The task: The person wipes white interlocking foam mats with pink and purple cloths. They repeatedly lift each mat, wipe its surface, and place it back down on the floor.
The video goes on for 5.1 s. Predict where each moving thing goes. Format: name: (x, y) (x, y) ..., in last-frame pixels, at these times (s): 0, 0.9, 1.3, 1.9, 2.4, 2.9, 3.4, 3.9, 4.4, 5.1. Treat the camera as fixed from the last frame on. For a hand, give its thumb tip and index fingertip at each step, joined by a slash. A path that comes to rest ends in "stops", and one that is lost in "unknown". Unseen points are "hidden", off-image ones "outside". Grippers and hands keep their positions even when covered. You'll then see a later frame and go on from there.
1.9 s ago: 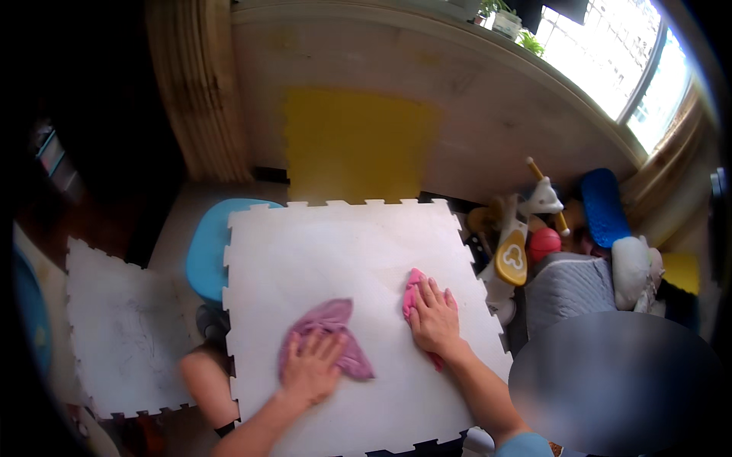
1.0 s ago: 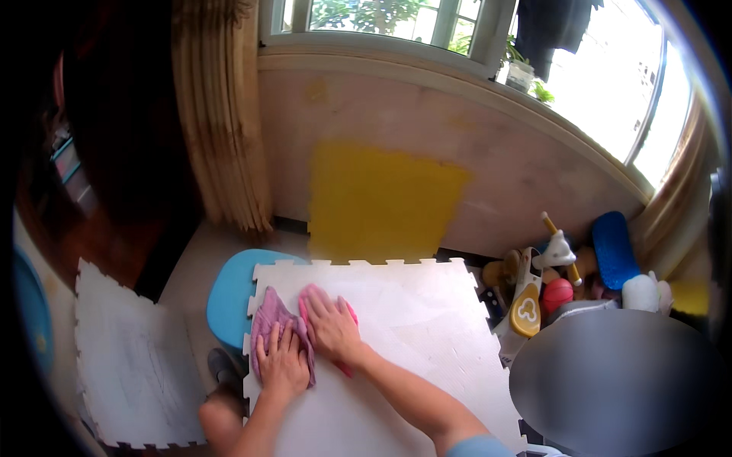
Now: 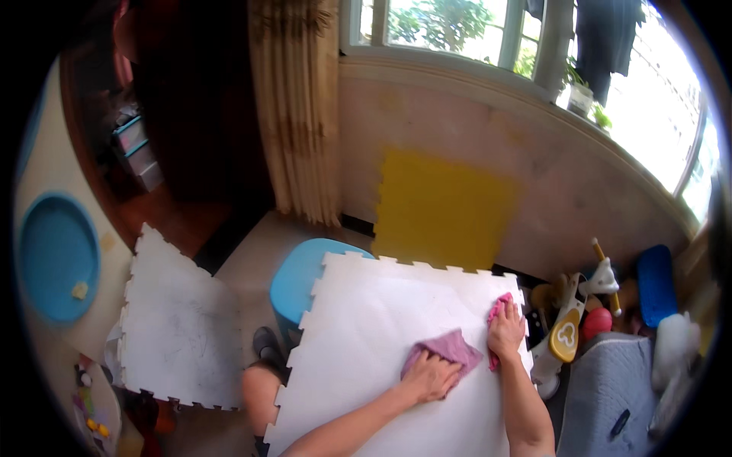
purple cloth: (444, 358) (484, 413) (459, 423) (462, 418) (440, 405) (457, 345) (447, 342) (438, 340) (429, 338) (411, 402)
pink cloth: (501, 323) (494, 386) (468, 396) (469, 395) (444, 381) (474, 381) (435, 340) (433, 341) (441, 333) (388, 399)
white interlocking foam mat: (400, 360) (253, 312) (118, 226) (183, 336) (189, 326) (179, 321) stops
white and yellow interlocking foam mat: (441, 215) (441, 215) (441, 215) (441, 215) (441, 215) (441, 215) (441, 215) (457, 225) (468, 234) (392, 307)
left hand: (454, 374)/(458, 360) (107, 288)/(112, 282) (52, 227)/(55, 217) (147, 295)/(138, 286) (143, 288)/(132, 278) (255, 252)/(250, 235) (420, 190)/(418, 182) (429, 192)/(430, 180) (408, 195)/(411, 192) (369, 413)/(376, 394)
right hand: (493, 320)/(501, 304) (492, 412)/(492, 389) (471, 419)/(470, 400) (474, 417)/(474, 401) (447, 406)/(444, 385) (462, 347)/(461, 331) (438, 370)/(441, 338) (431, 373)/(434, 340) (430, 347)/(437, 327) (423, 400)/(407, 392)

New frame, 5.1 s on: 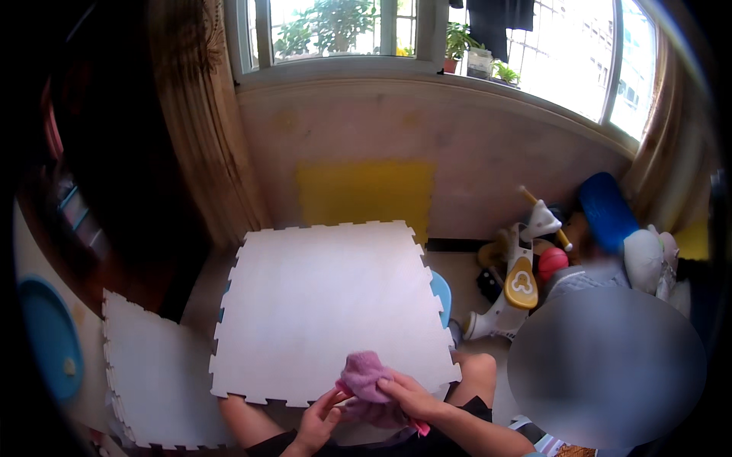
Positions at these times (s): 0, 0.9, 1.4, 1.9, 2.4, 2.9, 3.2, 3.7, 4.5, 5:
purple cloth: (368, 386) (372, 343) (433, 328) (452, 308) (389, 322) (396, 325) (356, 357) (406, 358) (424, 362) (416, 335)
pink cloth: (347, 390) (365, 386) (366, 369) (206, 299) (290, 350) (259, 326) (280, 318) (277, 315) stops
left hand: (336, 407)/(340, 389) (323, 329)/(342, 325) (334, 359)/(332, 365) (191, 285)/(201, 288) (298, 360)/(297, 357) (280, 317)/(261, 301) (302, 311)/(289, 288) (300, 308)/(280, 288) (296, 306)/(278, 287) unknown
right hand: (377, 381)/(363, 379) (406, 318)/(379, 321) (472, 299)/(440, 299) (455, 244)/(457, 274) (389, 345)/(398, 339) (381, 319)/(398, 295) (329, 351)/(337, 322) (377, 354)/(388, 322) (398, 373)/(414, 338) (388, 345)/(399, 316)

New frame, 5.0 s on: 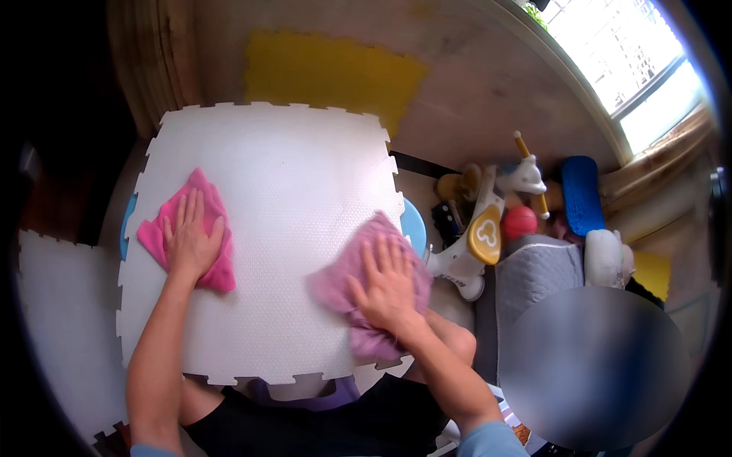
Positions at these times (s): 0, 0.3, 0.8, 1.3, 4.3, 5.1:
purple cloth: (373, 283) (341, 330) (348, 300) (376, 263) (376, 264) (252, 307)
pink cloth: (188, 237) (189, 237) (191, 236) (190, 234) (156, 265) (162, 247)
right hand: (336, 292)/(353, 252) (291, 354)/(297, 311) (306, 306)/(311, 264) (346, 250)/(362, 213) (352, 260)/(367, 222) (219, 318)/(213, 273)

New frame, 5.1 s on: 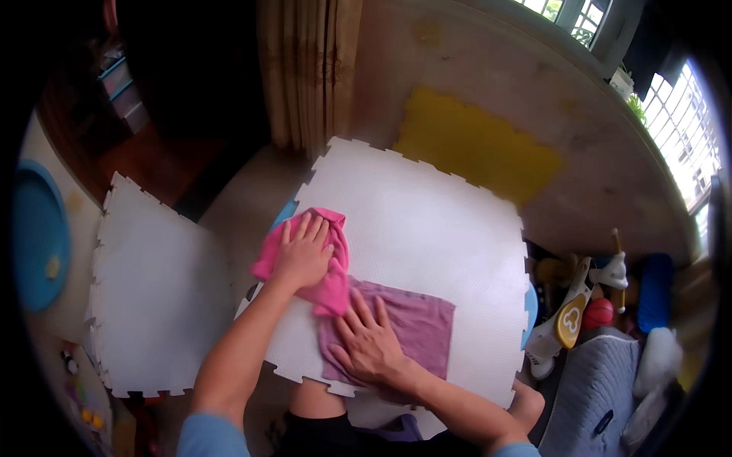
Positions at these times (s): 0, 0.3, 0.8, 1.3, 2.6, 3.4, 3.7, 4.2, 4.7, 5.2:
purple cloth: (389, 337) (432, 281) (383, 329) (347, 247) (425, 260) (499, 323) (497, 320) (452, 319) (470, 328) (451, 301)
pink cloth: (307, 257) (316, 253) (281, 274) (308, 326) (425, 319) (464, 346) (354, 289) outside (260, 394) (242, 385)
white and yellow interlocking foam mat: (406, 263) (406, 263) (406, 263) (406, 263) (406, 263) (406, 263) (394, 256) (415, 306) (415, 305) (394, 298)
left hand: (332, 247)/(323, 220) (328, 246)/(324, 222) (315, 275)/(314, 254) (350, 341)/(350, 314) (341, 329)/(336, 291) (363, 332)/(363, 298) (263, 251)/(252, 243) (347, 422)/(350, 416) (216, 267)/(215, 276) (227, 312)/(229, 309)
right hand: (353, 337)/(360, 298) (405, 276)/(421, 244) (336, 351)/(337, 310) (300, 265)/(297, 232) (407, 244)/(419, 219) (477, 315)/(498, 287) (477, 307)/(490, 283) (395, 318)/(394, 291) (439, 317)/(453, 289) (394, 295)/(399, 268)

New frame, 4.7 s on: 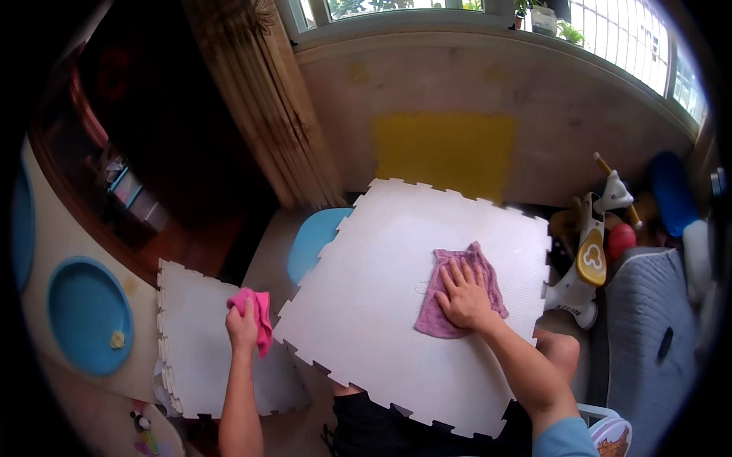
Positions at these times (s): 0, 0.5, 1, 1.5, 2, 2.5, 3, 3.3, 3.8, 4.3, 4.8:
purple cloth: (461, 292) (433, 274) (454, 285) (470, 267) (477, 265) (477, 265) (477, 265) (477, 265) (477, 265) (457, 247) (463, 258)
pink cloth: (253, 315) (258, 337) (360, 402) (298, 324) (426, 255) (410, 229) (410, 229) (410, 229) (410, 229) (402, 249) (434, 240)
white and yellow interlocking foam mat: (426, 295) (402, 293) (419, 273) (431, 262) (431, 262) (436, 253) (409, 225) (411, 244) (406, 243) (412, 244) (412, 244)
left hand: (252, 301)/(254, 310) (270, 337)/(273, 336) (407, 400)/(402, 404) (294, 355)/(294, 347) (351, 282)/(347, 275) (299, 270)/(285, 271) (295, 276)/(293, 278) (287, 296)/(289, 297) (288, 289)/(278, 284) (358, 260)/(359, 269) (381, 269)/(381, 274)
right hand: (437, 294)/(444, 267) (391, 287)/(392, 265) (431, 323)/(438, 318) (444, 285)/(451, 259) (463, 317)/(467, 298) (516, 302)/(539, 283) (500, 254)/(526, 244) (504, 279)/(529, 266) (510, 280)/(538, 267) (461, 266)/(466, 261) (474, 259)/(475, 259)

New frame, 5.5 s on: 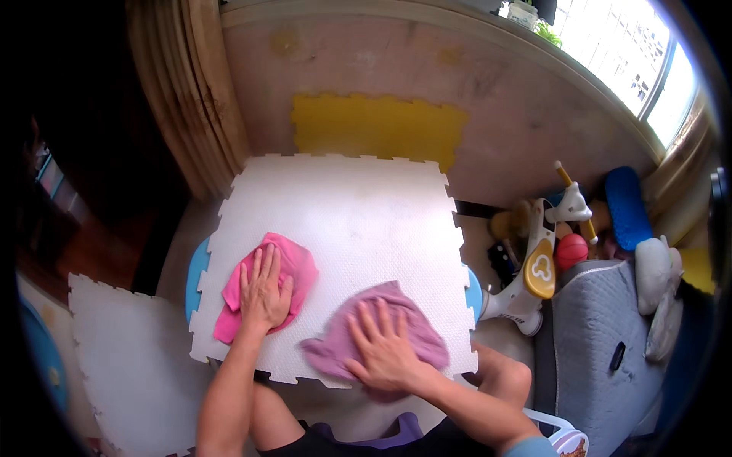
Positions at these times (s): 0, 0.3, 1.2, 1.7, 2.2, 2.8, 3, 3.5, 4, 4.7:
purple cloth: (377, 339) (391, 280) (352, 330) (409, 349) (361, 332) (340, 333) (341, 274) (439, 311) (433, 311) (255, 318)
pink cloth: (267, 286) (264, 283) (272, 281) (264, 288) (261, 291) (267, 286) (275, 286) (327, 327) (251, 295) (128, 324)
left hand: (287, 281)/(272, 250) (281, 280)/(271, 252) (284, 280)/(272, 250) (285, 279)/(272, 250) (272, 269)/(269, 249) (261, 267)/(263, 253) (268, 268)/(263, 249) (361, 315)/(348, 279) (307, 283)/(288, 254) (200, 318)/(202, 301)
right hand: (345, 351)/(351, 307) (371, 291)/(385, 257) (328, 344)/(332, 300) (368, 362)/(378, 319) (321, 351)/(328, 308) (298, 351)/(298, 310) (315, 277)/(324, 243) (417, 314)/(434, 280) (417, 317)/(433, 282) (239, 330)/(228, 299)

